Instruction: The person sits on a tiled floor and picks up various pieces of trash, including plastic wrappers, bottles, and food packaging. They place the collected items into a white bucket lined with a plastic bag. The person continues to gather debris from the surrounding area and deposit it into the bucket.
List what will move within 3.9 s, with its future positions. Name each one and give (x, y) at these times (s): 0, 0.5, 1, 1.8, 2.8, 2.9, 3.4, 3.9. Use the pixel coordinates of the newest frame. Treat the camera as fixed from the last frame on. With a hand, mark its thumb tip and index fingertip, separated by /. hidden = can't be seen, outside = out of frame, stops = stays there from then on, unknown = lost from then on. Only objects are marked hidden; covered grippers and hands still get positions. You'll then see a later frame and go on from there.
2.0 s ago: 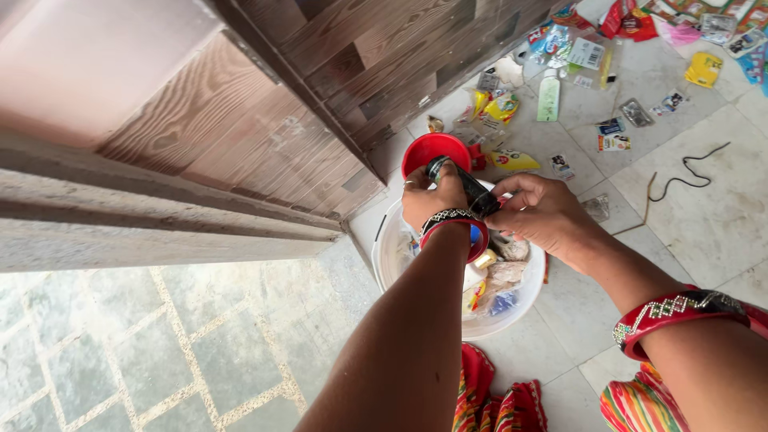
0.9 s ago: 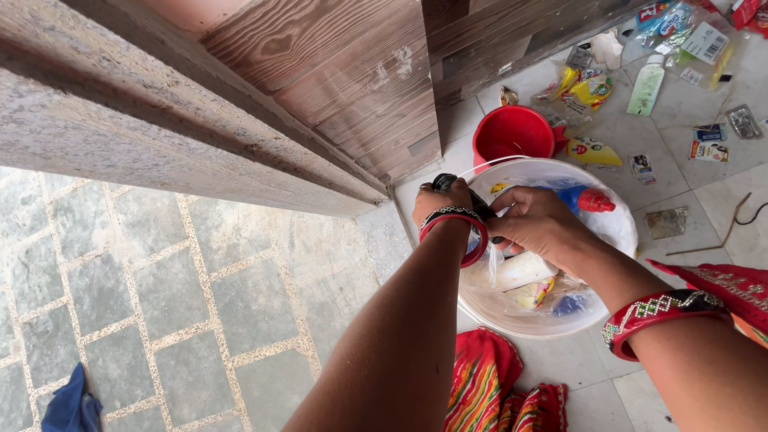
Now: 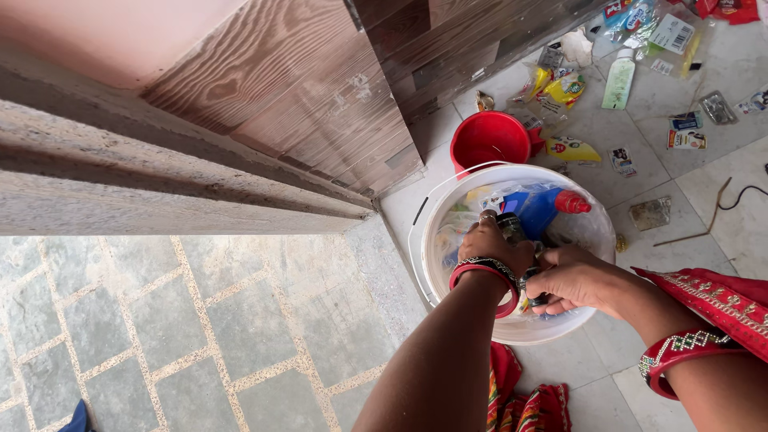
black spray bottle: (520, 250) (557, 272) (537, 271) (499, 272) (487, 312) hidden hidden hidden
left hand: (531, 247)/(487, 216) (555, 250)/(523, 212) (496, 224)/(464, 233) (458, 291)/(449, 279) (472, 323)/(463, 309) (472, 321)/(463, 305) (493, 316)/(464, 298) (482, 306)/(467, 288)
right hand: (524, 291)/(526, 284) (557, 300)/(555, 296) (535, 292)/(537, 289) (501, 284)/(502, 281) (507, 326)/(492, 304) (497, 321)/(493, 313) (493, 324)/(480, 316) (498, 309)/(483, 307)

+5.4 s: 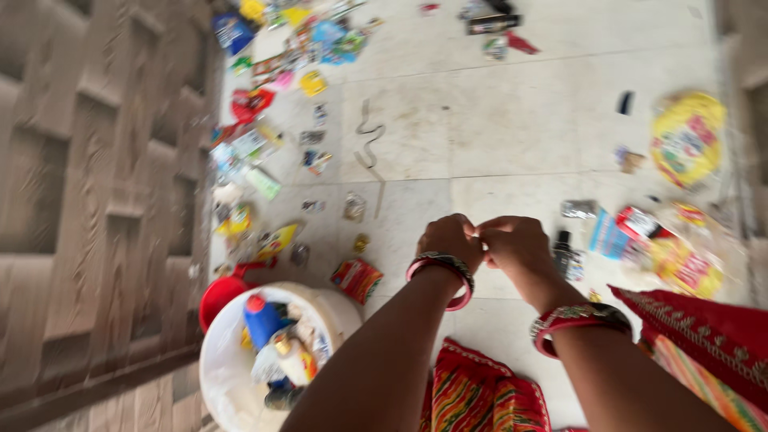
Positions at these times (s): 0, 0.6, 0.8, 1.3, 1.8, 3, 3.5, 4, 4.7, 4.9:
clear and yellow printed plastic bag: (694, 254) (694, 254) (694, 254) (694, 254) (694, 254) (694, 254) (694, 254) (694, 254) (674, 272) (671, 272)
left hand: (477, 242)/(473, 234) (638, 221)/(638, 214) (698, 218)/(700, 222) (747, 145)/(737, 139) outside/(757, 129) (719, 311)/(720, 297) (692, 307)/(693, 297) (653, 293)/(657, 286) (626, 289)/(641, 273) (624, 293)/(643, 271)
right hand: (480, 235)/(478, 235) (656, 217)/(647, 220) (700, 212)/(688, 218) (735, 126)/(758, 148) outside (736, 308)/(729, 305) (707, 306)/(703, 305) (665, 297)/(666, 290) (632, 289)/(651, 278) (630, 296)/(648, 281)

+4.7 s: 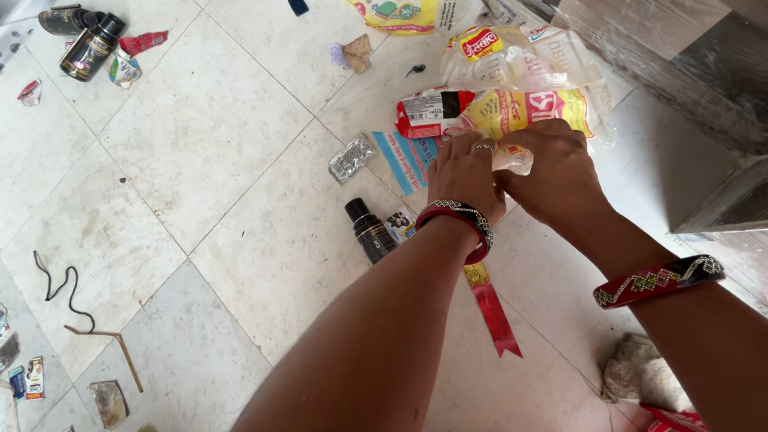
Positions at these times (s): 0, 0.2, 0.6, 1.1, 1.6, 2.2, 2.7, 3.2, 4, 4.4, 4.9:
clear and yellow printed plastic bag: (523, 102) (521, 106) (538, 113) (534, 101) (536, 48) outside hidden hidden hidden hidden hidden
left hand: (492, 188)/(490, 146) (496, 195)/(491, 140) (482, 167)/(479, 132) (472, 134)/(458, 123) (475, 114)/(453, 103) (400, 9)/outside unknown
right hand: (499, 181)/(506, 141) (507, 191)/(507, 148) (513, 188)/(513, 144) (510, 170)/(515, 152) (529, 128)/(529, 111) (527, 38)/outside unknown

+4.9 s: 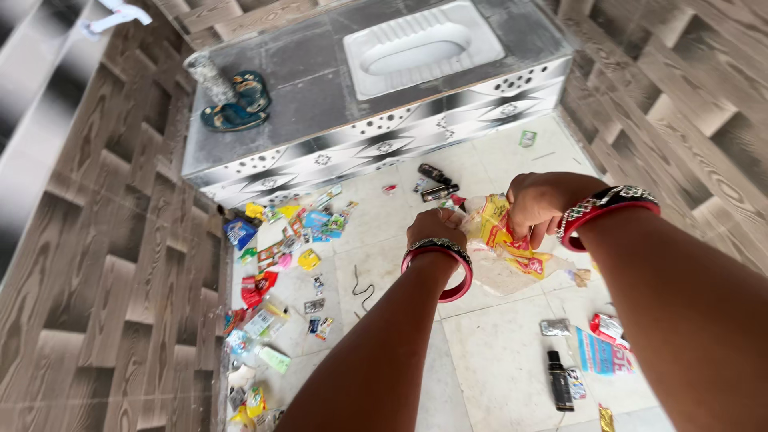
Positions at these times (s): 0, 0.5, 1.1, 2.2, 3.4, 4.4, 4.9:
clear and yellow printed plastic bag: (498, 238) (460, 241) (422, 253) (331, 297) (271, 379) (268, 388) (264, 423)
left hand: (458, 233)/(461, 221) (399, 239)/(406, 229) (350, 253)/(354, 245) (261, 325)/(259, 317) outside outside outside
right hand: (520, 239)/(520, 218) (461, 242)/(461, 234) (406, 255)/(410, 246) (275, 296)/(273, 288) outside/(207, 426) outside outside

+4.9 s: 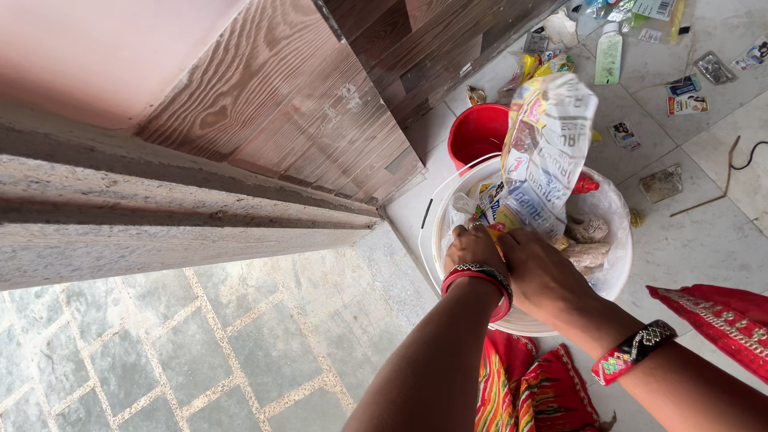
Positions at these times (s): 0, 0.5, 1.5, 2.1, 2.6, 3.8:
clear and yellow printed plastic bag: (540, 162) (512, 167) (526, 162) (526, 162) (526, 162) hidden
left hand: (489, 250)/(474, 232) (496, 255)/(476, 242) (630, 225)/(621, 210) outside outside outside
right hand: (491, 263)/(497, 246) (475, 269)/(485, 248) (688, 239)/(690, 228) outside outside outside

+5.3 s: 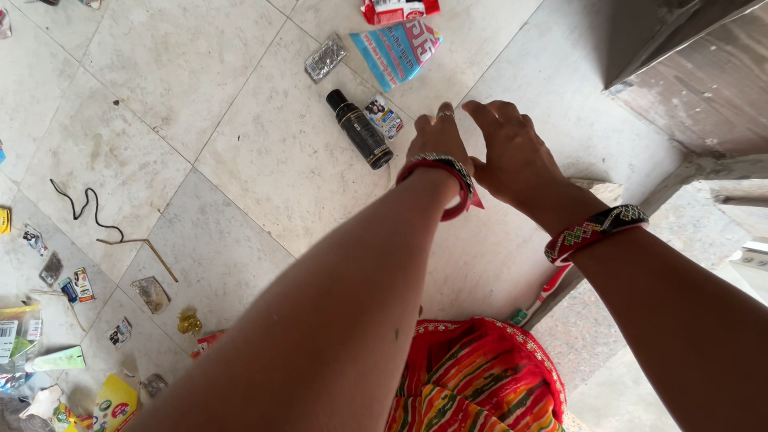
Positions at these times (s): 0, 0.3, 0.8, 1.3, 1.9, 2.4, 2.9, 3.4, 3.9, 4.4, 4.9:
blue and pink plastic wrapper: (397, 52) (397, 52) (397, 52) (397, 52) (395, 43) (407, 46) (418, 52) (434, 53) (436, 43) (417, 57) (363, 65)
left hand: (463, 166)/(443, 105) (458, 167)/(442, 108) (439, 129)/(413, 66) (431, 98)/(400, 50) (403, 91)/(387, 51) (404, 94)/(368, 56) (402, 87)/(402, 80) (402, 90)/(412, 77) (404, 82)/(382, 60) (385, 57)/(341, 56) (295, 78)/(270, 57)
right hand: (465, 167)/(468, 106) (456, 169)/(453, 113) (442, 142)/(438, 79) (425, 131)/(422, 74) (423, 110)/(425, 67) (416, 109)/(423, 75) (423, 104)/(419, 64) (435, 62)/(447, 46) (454, 40)/outside (434, 42)/(411, 29) (351, 29)/(322, 17)

